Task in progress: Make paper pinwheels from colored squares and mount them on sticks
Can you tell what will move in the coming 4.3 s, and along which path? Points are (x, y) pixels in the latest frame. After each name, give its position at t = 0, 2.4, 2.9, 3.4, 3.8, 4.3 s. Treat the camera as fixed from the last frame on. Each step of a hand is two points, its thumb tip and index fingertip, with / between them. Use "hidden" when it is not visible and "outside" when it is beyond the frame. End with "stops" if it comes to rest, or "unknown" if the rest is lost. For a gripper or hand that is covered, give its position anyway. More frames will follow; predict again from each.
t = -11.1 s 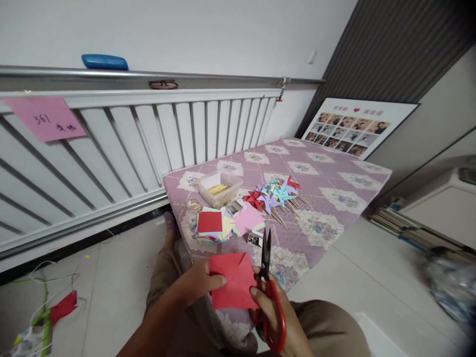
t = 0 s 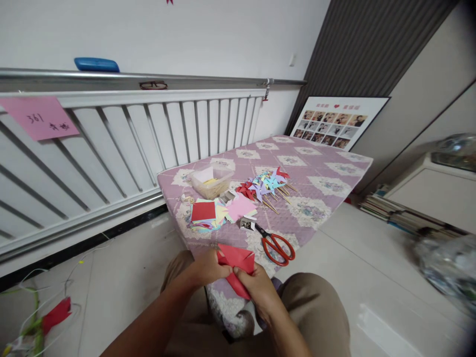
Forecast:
red paper square: (237, 267) (231, 256) (233, 257) (234, 259) (232, 259) (239, 266)
right hand: (233, 267)/(230, 265) (239, 276)/(236, 276) (240, 267)/(241, 281) (241, 268)/(242, 282) (240, 270)/(240, 281) (245, 263)/(239, 259)

